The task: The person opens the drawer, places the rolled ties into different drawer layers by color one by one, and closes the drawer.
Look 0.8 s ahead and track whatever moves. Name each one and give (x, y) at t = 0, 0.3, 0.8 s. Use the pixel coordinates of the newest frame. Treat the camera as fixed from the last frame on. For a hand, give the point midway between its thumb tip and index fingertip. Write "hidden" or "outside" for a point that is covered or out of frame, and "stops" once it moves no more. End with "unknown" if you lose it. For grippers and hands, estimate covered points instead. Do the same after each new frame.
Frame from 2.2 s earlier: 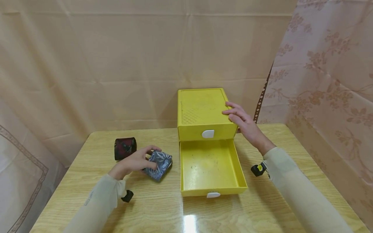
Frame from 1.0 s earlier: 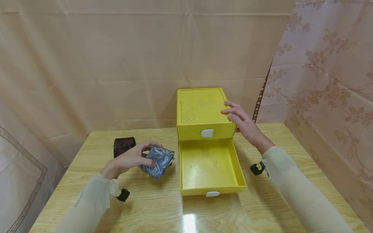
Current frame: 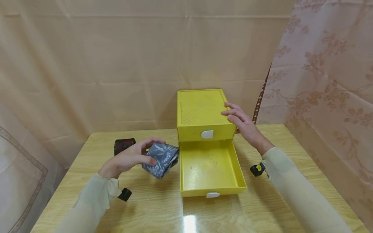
blue-gray patterned rolled tie: (162, 160) (167, 159) (187, 156)
left hand: (162, 152) (166, 151) (184, 148)

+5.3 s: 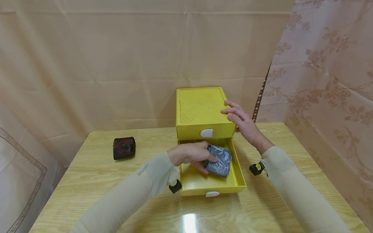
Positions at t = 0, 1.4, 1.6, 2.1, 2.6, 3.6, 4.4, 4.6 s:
left hand: (217, 157) (217, 157) (217, 157) (217, 158) (217, 158) (215, 153) (222, 160) (225, 171)

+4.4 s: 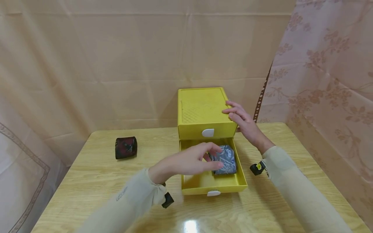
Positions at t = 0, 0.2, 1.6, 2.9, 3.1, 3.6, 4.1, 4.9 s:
yellow plastic drawer with white handle: (210, 177) (210, 177) (210, 177) (210, 177) (210, 177) (208, 169) stops
left hand: (223, 159) (226, 170) (240, 202) (227, 200) stops

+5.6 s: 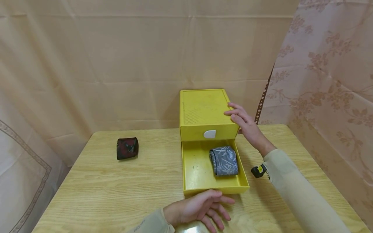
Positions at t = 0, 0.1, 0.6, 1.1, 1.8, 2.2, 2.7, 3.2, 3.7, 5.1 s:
yellow plastic drawer with white handle: (210, 170) (210, 169) (210, 166) (210, 164) (209, 162) (210, 160) (210, 158) (209, 158) (209, 156) (209, 151)
left hand: (228, 198) (228, 198) (228, 193) (226, 187) (226, 180) (224, 178) (224, 174) (219, 170) (220, 168) (218, 155)

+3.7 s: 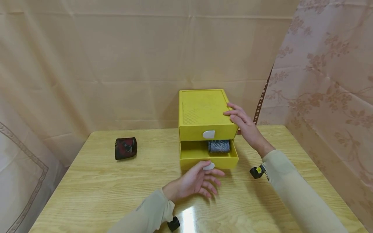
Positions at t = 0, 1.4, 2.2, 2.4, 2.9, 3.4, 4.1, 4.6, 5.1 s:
yellow plastic drawer with white handle: (208, 157) (208, 151) (208, 147) stops
left hand: (218, 169) (217, 155) (216, 151) (215, 151) (215, 151) (216, 151) (214, 152) (210, 161) (208, 161)

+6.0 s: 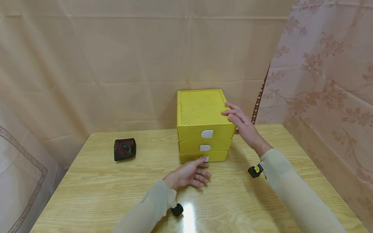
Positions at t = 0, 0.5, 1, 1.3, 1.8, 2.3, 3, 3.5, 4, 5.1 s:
left hand: (208, 162) (209, 161) (209, 161) (209, 161) (209, 161) (210, 161) (210, 164) (210, 167) (210, 167) (212, 175)

